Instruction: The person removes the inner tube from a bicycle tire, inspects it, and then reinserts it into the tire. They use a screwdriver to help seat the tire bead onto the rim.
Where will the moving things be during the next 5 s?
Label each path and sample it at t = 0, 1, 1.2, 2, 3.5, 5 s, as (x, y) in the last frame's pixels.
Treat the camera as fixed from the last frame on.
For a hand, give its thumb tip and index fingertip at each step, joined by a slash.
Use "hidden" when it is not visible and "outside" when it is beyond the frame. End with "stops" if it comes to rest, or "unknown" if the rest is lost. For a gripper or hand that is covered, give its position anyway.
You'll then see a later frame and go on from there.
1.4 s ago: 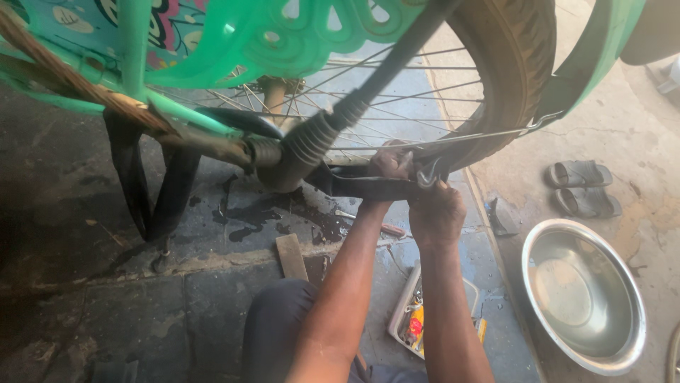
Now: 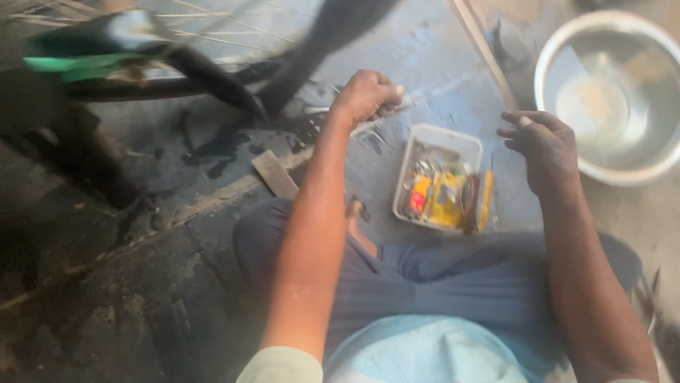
black rubber inner tube: (287, 77) (287, 77) (287, 77) (287, 77) (287, 77) (315, 71)
yellow plastic packet: (455, 200) (455, 200) (455, 200) (455, 211) (471, 222) (471, 222)
left hand: (398, 93)/(393, 103) (434, 147)/(427, 154) (439, 150)/(427, 152) (421, 143)/(412, 124) (489, 138)/(493, 126) (362, 38)/(362, 34)
right hand: (524, 122)/(511, 117) (508, 144)/(507, 141) (507, 145)/(506, 143) (424, 184)/(424, 171) (502, 138)/(493, 136) (492, 152)/(485, 152)

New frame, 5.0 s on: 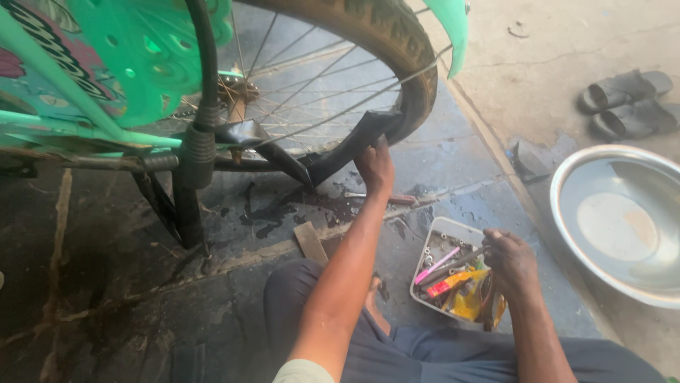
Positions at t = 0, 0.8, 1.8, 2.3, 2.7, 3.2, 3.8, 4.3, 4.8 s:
left hand: (380, 134)/(381, 130) (383, 139)/(388, 133) (384, 135)/(386, 130) (389, 134)/(392, 128) (389, 132)/(391, 128) (386, 134)/(386, 129) (394, 128)/(395, 125) (387, 132)/(390, 129) (386, 126)/(388, 123)
right hand: (493, 233)/(487, 232) (505, 240)/(495, 237) (509, 244)/(499, 241) (508, 244)/(499, 241) (508, 245)/(498, 242) (509, 244)/(500, 242) (508, 242)/(498, 241) (506, 240)/(496, 238) (501, 236)/(494, 236)

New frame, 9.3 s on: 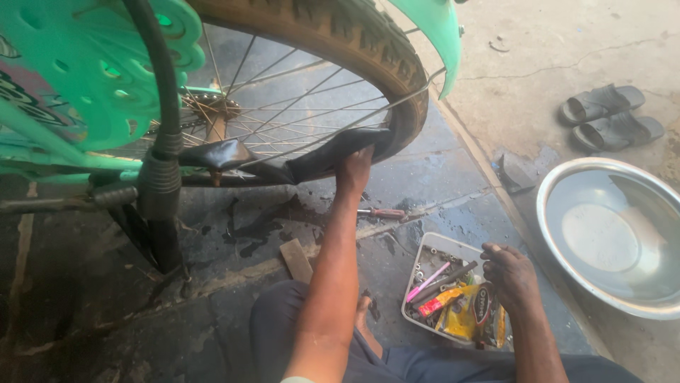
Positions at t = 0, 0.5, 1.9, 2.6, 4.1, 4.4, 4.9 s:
black rubber inner tube: (321, 159) (319, 157) (316, 174) (324, 167) (319, 162) (315, 160) (357, 162)
left hand: (370, 145)/(371, 147) (368, 146)/(372, 143) (379, 154)/(380, 148) (381, 148)/(384, 144) (373, 150)/(369, 145) (360, 143)/(358, 140) (358, 148)/(358, 143)
right hand: (491, 246)/(485, 245) (478, 249)/(473, 247) (411, 149)/(388, 143) (411, 154)/(384, 144) (406, 158)/(392, 143) (412, 156)/(373, 146) (410, 156)/(382, 140)

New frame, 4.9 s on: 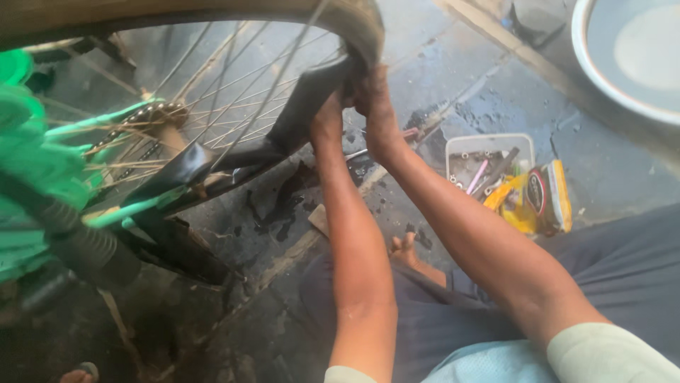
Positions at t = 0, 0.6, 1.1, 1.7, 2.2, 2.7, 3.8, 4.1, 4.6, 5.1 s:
black rubber inner tube: (300, 112) (299, 115) (318, 93) (328, 125) (329, 20) (222, 86) stops
bicycle rear wheel with worn tire: (175, 122) (175, 122) (144, 133) (184, 113) (178, 112) (184, 107) (182, 126) (200, 118) (180, 119) (213, 105)
left hand: (336, 85)/(334, 80) (342, 96)/(342, 92) (330, 155)/(301, 122) (328, 146)/(320, 139) (341, 149)/(319, 128) (338, 179)/(339, 176) (384, 150)/(345, 125) (365, 138)/(355, 123) (356, 144)/(327, 126) (372, 149)/(360, 125)
right hand: (384, 73)/(352, 66) (383, 73)/(351, 63) (289, 142)/(303, 60) (324, 141)/(305, 141) (363, 119)/(360, 103) (365, 139)/(351, 111) (357, 111)/(364, 103) (375, 112)/(379, 93) (371, 92)/(364, 85) (364, 134)/(363, 123)

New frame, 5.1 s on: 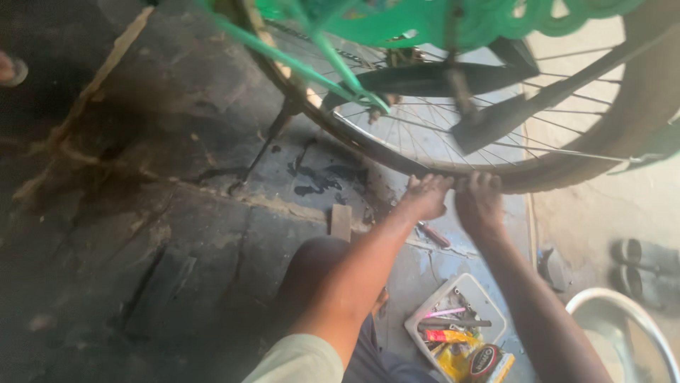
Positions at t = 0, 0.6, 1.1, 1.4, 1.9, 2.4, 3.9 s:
black rubber inner tube: (457, 79) (457, 79) (457, 79) (457, 79) (457, 79) (457, 79) (434, 149)
bicycle rear wheel with worn tire: (404, 64) (388, 70) (424, 59) (423, 46) (430, 37) (418, 38) (410, 70)
left hand: (443, 204)/(450, 182) (444, 197)/(438, 174) (457, 205)/(452, 189) (365, 161)/(351, 161) (287, 30)/(258, 4) (274, 15)/(254, 11) (484, 198)/(483, 164)
right hand: (460, 191)/(465, 184) (504, 196)/(519, 190) (485, 187)/(496, 180) (490, 192)/(498, 178) (545, 134)/(514, 125) (499, 131)/(510, 137) (519, 186)/(529, 177)

